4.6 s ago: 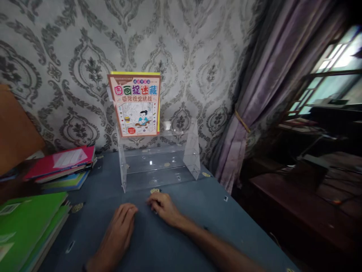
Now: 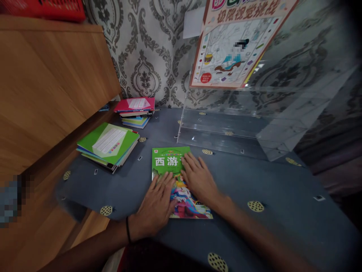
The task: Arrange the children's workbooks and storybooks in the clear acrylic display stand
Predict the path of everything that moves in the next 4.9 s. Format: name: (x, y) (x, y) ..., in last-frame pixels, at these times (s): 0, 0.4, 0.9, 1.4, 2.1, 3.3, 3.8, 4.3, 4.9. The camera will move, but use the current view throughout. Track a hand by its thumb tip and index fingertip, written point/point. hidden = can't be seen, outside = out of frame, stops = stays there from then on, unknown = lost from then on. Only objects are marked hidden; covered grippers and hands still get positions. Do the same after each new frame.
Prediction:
green Journey to the West storybook: (178, 182) (178, 182) (178, 182) (178, 182) (178, 182) (191, 166) (192, 168) (192, 169) (178, 175)
left hand: (177, 200)/(177, 179) (170, 198)/(175, 178) (188, 187)/(189, 167) (167, 158)/(160, 146) (162, 167)/(157, 154) (161, 143)/(162, 140) unknown
right hand: (181, 170)/(178, 159) (176, 198)/(169, 180) (180, 201)/(185, 179) (181, 200)/(186, 179) (178, 163)/(183, 151) (218, 164)/(209, 152) unknown

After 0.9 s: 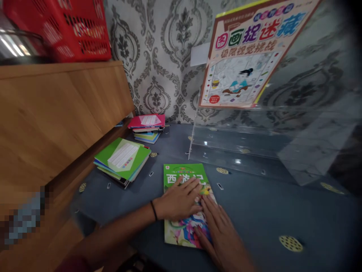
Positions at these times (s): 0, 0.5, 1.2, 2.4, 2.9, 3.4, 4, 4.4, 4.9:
green Journey to the West storybook: (188, 202) (188, 202) (188, 202) (205, 186) (205, 188) (206, 190) (191, 195) (190, 186) (216, 171)
left hand: (203, 210)/(202, 186) (178, 175)/(171, 162) (173, 184)/(168, 170) (173, 160)/(174, 157) unknown
right hand: (194, 225)/(199, 200) (195, 225)/(200, 200) (190, 181)/(195, 168) (235, 187)/(224, 172) unknown

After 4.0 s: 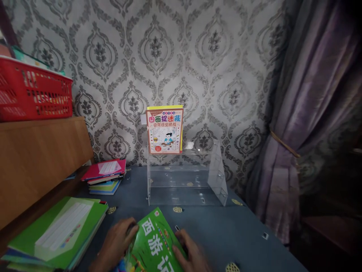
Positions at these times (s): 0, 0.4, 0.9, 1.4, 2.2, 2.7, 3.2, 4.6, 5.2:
green Journey to the West storybook: (148, 253) (148, 241) (157, 215) (157, 215) (157, 215) (157, 215) (157, 215) (157, 215) (144, 261)
left hand: (137, 226)/(137, 231) (136, 235)/(142, 227) (139, 138)/(138, 137) (152, 125)/(152, 125) (150, 119)/(150, 120) (150, 123)/(148, 122) (151, 125)/(148, 123) (162, 208)/(166, 203) (160, 220)/(161, 215)
right hand: (173, 246)/(172, 240) (145, 250)/(140, 228) (185, 142)/(184, 140) (178, 126)/(178, 128) (177, 120)/(178, 122) (177, 123)/(177, 123) (179, 127)/(182, 124) (156, 227)/(147, 210) (173, 258)/(167, 235)

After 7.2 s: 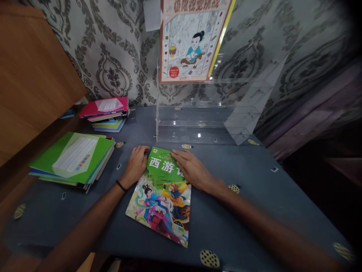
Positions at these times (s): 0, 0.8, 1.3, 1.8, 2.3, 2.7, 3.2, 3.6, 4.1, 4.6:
green Journey to the West storybook: (162, 193) (162, 193) (162, 193) (162, 193) (162, 193) (162, 193) (162, 193) (162, 193) (165, 193) (165, 186)
left hand: (144, 155)/(150, 151) (173, 170)/(185, 168) (169, 223)/(190, 224) (167, 225)/(187, 225) (141, 173)/(150, 170) (149, 177)/(155, 167) (166, 184)/(169, 172) (158, 173)/(154, 157) (147, 159)/(149, 160) (142, 156)/(141, 153)
right hand: (178, 164)/(167, 155) (188, 161)/(179, 156) (184, 164)/(176, 160) (150, 178)/(139, 170) (136, 237)/(129, 207) (167, 233)/(158, 204) (185, 191)/(183, 173) (189, 199)/(183, 180) (184, 191)/(186, 166) (182, 180)/(171, 175)

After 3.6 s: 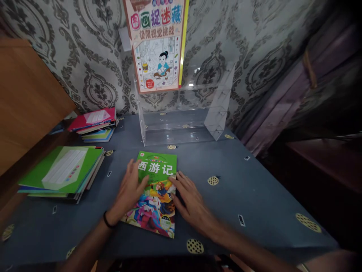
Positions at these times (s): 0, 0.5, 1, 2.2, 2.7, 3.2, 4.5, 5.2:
green Journey to the West storybook: (153, 191) (151, 191) (151, 184) (142, 201) (138, 193) (150, 192) (149, 185) (149, 185)
left hand: (144, 174)/(141, 160) (133, 163)/(136, 163) (128, 160)/(129, 158) unknown
right hand: (174, 194)/(168, 178) (167, 186)/(169, 165) (161, 175)/(155, 173) (129, 189)/(133, 178) (148, 171)/(152, 158) unknown

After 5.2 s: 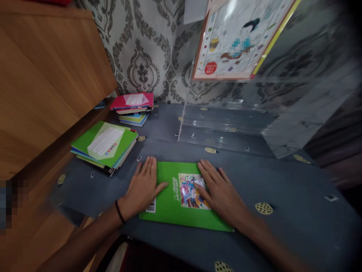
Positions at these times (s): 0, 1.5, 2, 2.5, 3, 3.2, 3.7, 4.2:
green Journey to the West storybook: (182, 193) (182, 193) (182, 193) (185, 190) (181, 176) (168, 162) (177, 159) (192, 154)

